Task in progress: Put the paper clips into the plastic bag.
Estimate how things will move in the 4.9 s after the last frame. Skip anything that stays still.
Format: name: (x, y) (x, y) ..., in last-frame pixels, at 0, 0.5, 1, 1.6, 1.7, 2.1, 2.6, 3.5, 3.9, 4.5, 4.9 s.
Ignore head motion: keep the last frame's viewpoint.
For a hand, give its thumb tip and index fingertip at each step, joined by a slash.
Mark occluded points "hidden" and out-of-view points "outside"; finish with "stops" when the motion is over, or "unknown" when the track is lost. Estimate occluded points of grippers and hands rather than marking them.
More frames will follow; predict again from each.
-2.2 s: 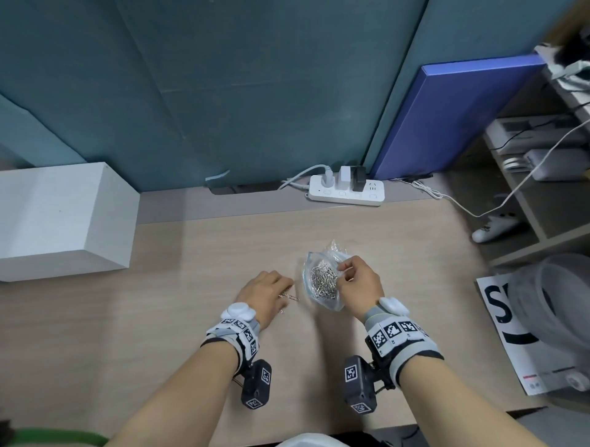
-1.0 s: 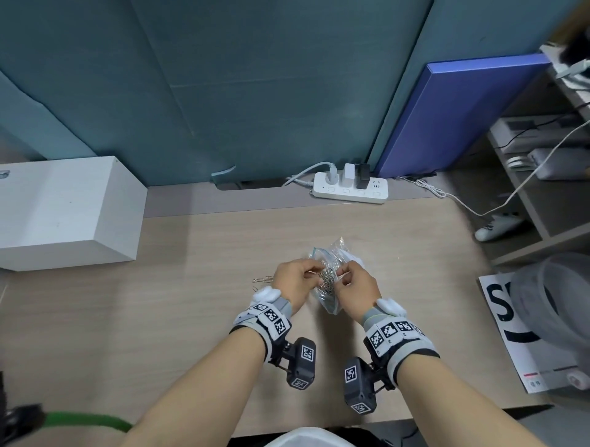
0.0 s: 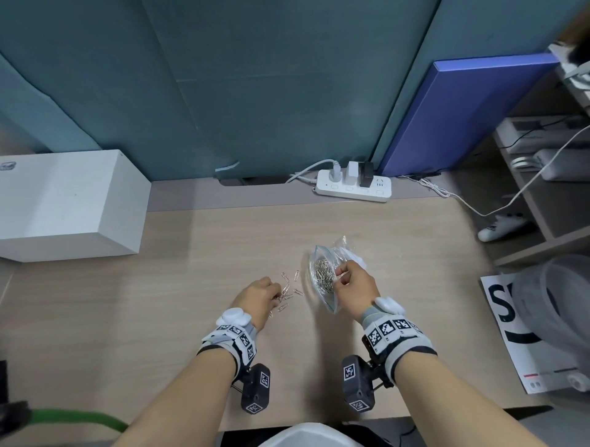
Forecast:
bunch of metal paper clips: (286, 290) (288, 288) (292, 290) (297, 291) (298, 292) (285, 296) (269, 302) (315, 277) (280, 298) (287, 299) (289, 299)
left hand: (275, 303)/(277, 297) (289, 300)/(285, 273) (282, 291)/(283, 291) (319, 276)/(319, 271) (302, 267)/(303, 261) (298, 294)/(302, 289) (275, 320)/(272, 293) (315, 280)/(314, 275) (285, 309)/(284, 287) (285, 297)/(283, 294) (284, 301)/(283, 300)

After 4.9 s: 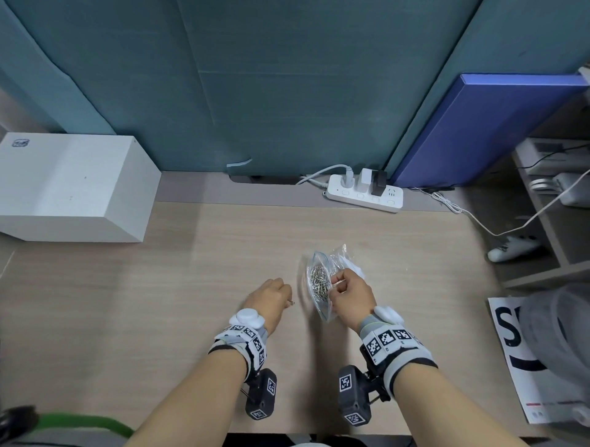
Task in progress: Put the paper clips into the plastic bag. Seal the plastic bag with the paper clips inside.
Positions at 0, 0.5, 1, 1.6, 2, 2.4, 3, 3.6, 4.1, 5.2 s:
clear zip plastic bag: (324, 281) (325, 281) (321, 280) (322, 281) (322, 281) (321, 282) (320, 285) (320, 284) (322, 283) (337, 280)
bunch of metal paper clips: (290, 302) (319, 286) (275, 305) (276, 306) hidden hidden hidden hidden hidden hidden
left hand: (285, 304)/(284, 302) (318, 284)/(319, 285) (265, 307)/(268, 297) (267, 314)/(272, 302) (275, 313)/(279, 310) (263, 323)/(273, 309) (288, 279)/(294, 271) (271, 306)/(271, 304) (266, 301)/(275, 294) (304, 272)/(316, 265)
right hand: (336, 293)/(331, 286) (334, 291)/(329, 285) (332, 288)/(327, 283) (333, 288)/(327, 282) (333, 290)/(327, 284) (334, 294)/(327, 288) (332, 294)/(327, 288) (333, 294)/(326, 289) (336, 292)/(328, 288) (371, 290)/(370, 285)

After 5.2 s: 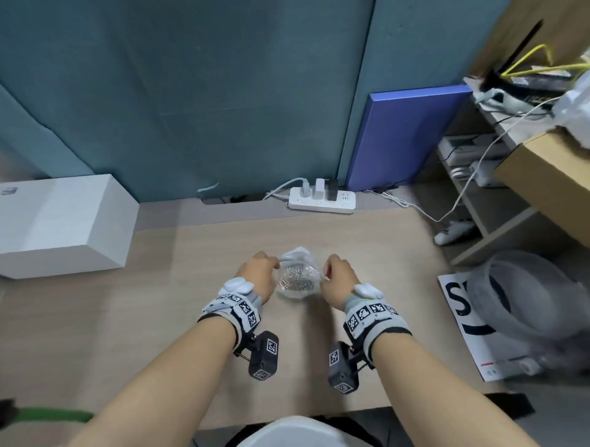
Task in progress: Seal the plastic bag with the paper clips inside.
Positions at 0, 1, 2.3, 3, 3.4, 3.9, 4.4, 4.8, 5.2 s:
clear zip plastic bag: (298, 276) (250, 266) (264, 324) (268, 322) (269, 321) (271, 319) (271, 318) (270, 316) (271, 314)
left hand: (269, 273)/(280, 266) (215, 237)/(210, 238) (266, 308)/(261, 305) (274, 295)/(270, 296) (276, 296)/(269, 294) (271, 292)/(265, 293) (272, 292)/(265, 290) (271, 289)/(263, 289) (254, 285)/(250, 285)
right hand: (327, 280)/(325, 276) (298, 249)/(292, 250) (278, 310)/(279, 311) (283, 302)/(285, 306) (279, 301)/(281, 305) (280, 299)/(285, 299) (285, 294)/(281, 297) (278, 293)/(275, 295) (289, 289)/(289, 291)

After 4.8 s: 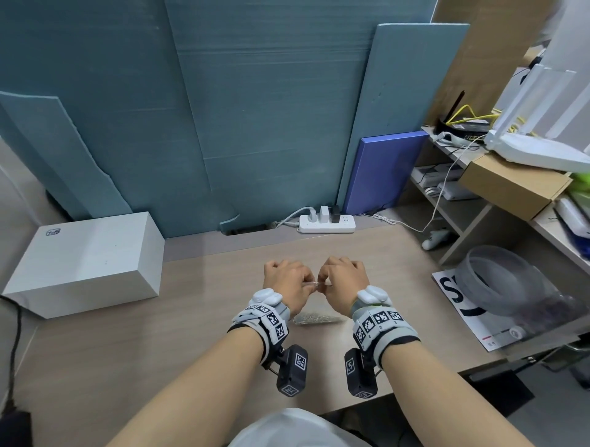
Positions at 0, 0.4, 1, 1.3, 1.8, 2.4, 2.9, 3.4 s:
clear zip plastic bag: (317, 305) (317, 303) (315, 302) (308, 306) (313, 301) (330, 270) (319, 262) (305, 293)
left hand: (317, 281)/(310, 282) (301, 281)/(298, 282) (296, 278)/(293, 283) (301, 280)/(297, 283) (285, 275)/(285, 280) (300, 258)/(284, 241) (300, 281)/(300, 285) (281, 328)/(281, 325)
right hand: (321, 285)/(320, 287) (329, 281)/(330, 282) (321, 283)/(322, 279) (304, 284)/(308, 286) (327, 278)/(331, 279) (353, 251)/(367, 237) (347, 285)/(347, 283) (344, 321)/(338, 309)

